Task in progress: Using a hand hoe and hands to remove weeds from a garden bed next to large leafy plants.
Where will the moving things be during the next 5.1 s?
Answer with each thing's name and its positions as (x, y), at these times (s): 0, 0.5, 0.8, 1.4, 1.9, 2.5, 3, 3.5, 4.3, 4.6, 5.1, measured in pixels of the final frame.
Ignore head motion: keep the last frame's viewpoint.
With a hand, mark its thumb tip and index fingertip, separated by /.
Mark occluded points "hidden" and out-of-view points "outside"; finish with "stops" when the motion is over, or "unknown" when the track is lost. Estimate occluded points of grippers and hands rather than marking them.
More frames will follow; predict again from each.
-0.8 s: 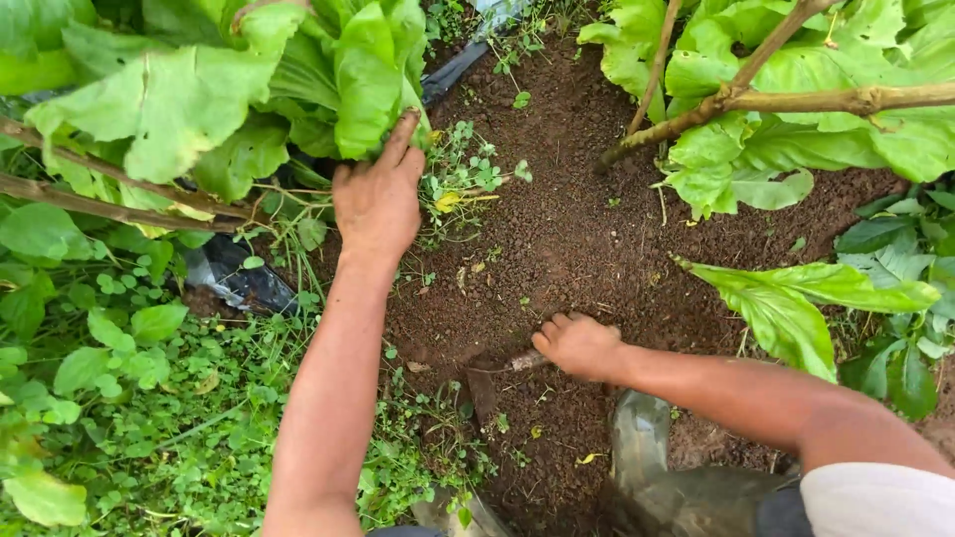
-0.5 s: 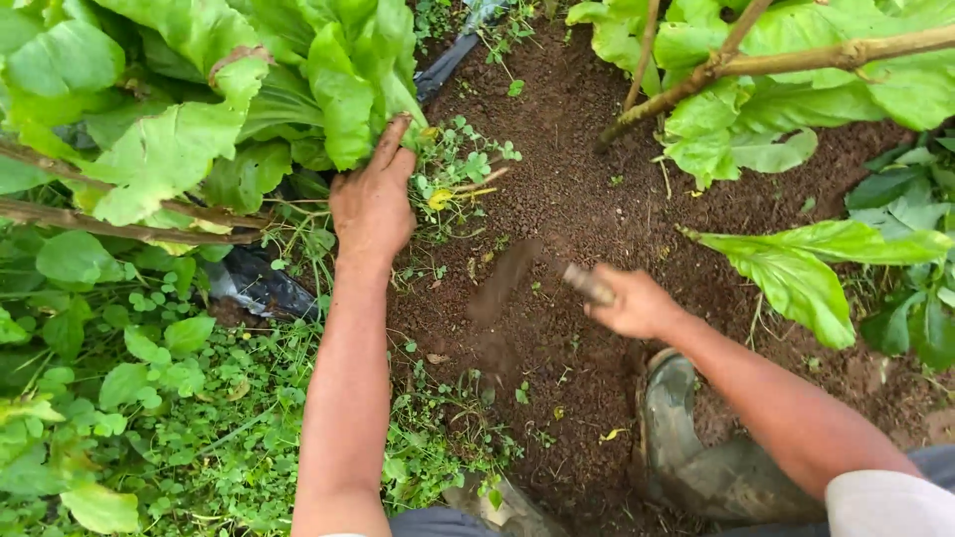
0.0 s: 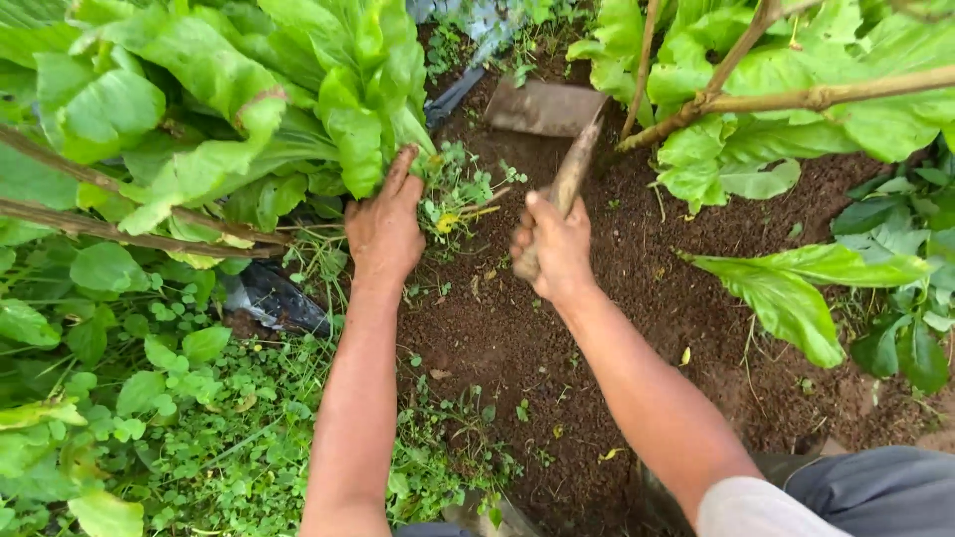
hand hoe with wooden handle: (571, 161) (565, 117) (614, 64) (618, 77) (584, 92) (611, 58) (598, 33) (546, 79) (508, 135) (502, 132) (579, 152)
bunch of pulled weeds with a yellow leaf: (445, 206) (444, 200) (451, 198) (467, 188) (461, 198) (461, 195) (464, 198) (465, 197) (457, 216) stops
left hand: (396, 233)/(417, 194) (399, 228)/(422, 193) (406, 233)/(423, 195) (420, 218)/(436, 184) (411, 216)/(435, 186) (414, 214)/(436, 189) (414, 218)/(440, 190) (417, 216)/(440, 191) (406, 228)/(437, 211) (411, 231)/(438, 214) (411, 232)/(434, 220)
right hand: (530, 193)/(540, 192) (532, 129)/(530, 133) (583, 53)/(587, 67) (590, 63)/(577, 83) (543, 96)/(555, 100) (571, 55)/(576, 66) (565, 30)/(565, 35) (549, 40)/(551, 50) (499, 94)/(501, 100) (493, 95)/(497, 105) (541, 195)/(571, 159)

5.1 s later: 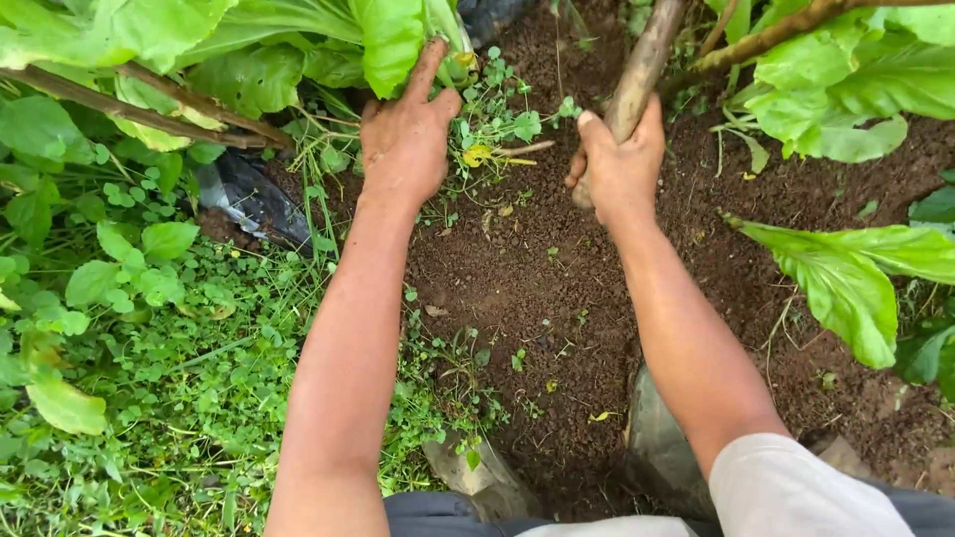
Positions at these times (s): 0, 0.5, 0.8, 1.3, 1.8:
hand hoe with wooden handle: (642, 72) (621, 137) (605, 211) (587, 228) (587, 228)
bunch of pulled weeds with a yellow leaf: (476, 136) (473, 138) (466, 146) (484, 225) (488, 248)
left hand: (419, 146)/(448, 135) (411, 145)/(446, 135) (401, 149)/(442, 140) (447, 206)/(470, 209) (451, 228)/(481, 229)
right hand: (584, 120)/(630, 80) (560, 203)/(577, 182) (556, 269)/(561, 250) (644, 178)/(693, 142) (664, 134)/(670, 124)

